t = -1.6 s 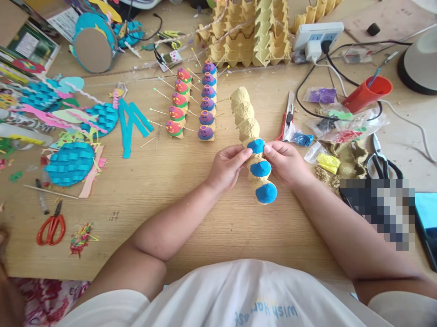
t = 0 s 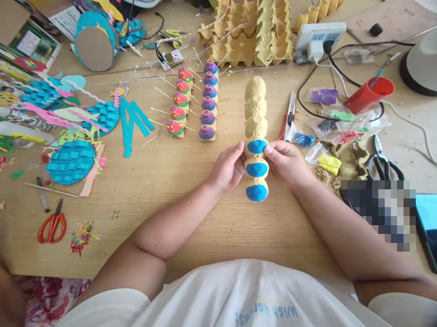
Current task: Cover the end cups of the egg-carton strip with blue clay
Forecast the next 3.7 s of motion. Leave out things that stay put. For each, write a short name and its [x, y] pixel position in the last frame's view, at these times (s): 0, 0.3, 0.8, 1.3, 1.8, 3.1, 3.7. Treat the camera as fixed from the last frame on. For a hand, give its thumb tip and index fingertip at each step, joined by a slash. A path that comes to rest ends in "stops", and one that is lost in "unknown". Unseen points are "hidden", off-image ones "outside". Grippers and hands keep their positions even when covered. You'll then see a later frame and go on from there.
left hand: [247, 135]/[253, 150] [249, 140]/[252, 150] [252, 149]/[248, 156] [250, 145]/[253, 155] [252, 148]/[252, 156] [260, 151]/[252, 155] [257, 147]/[249, 157]
right hand: [263, 146]/[262, 155] [261, 151]/[263, 157] [265, 153]/[267, 158] [267, 154]/[266, 159] [263, 154]/[261, 158] [259, 153]/[262, 156] [256, 155]/[258, 158]

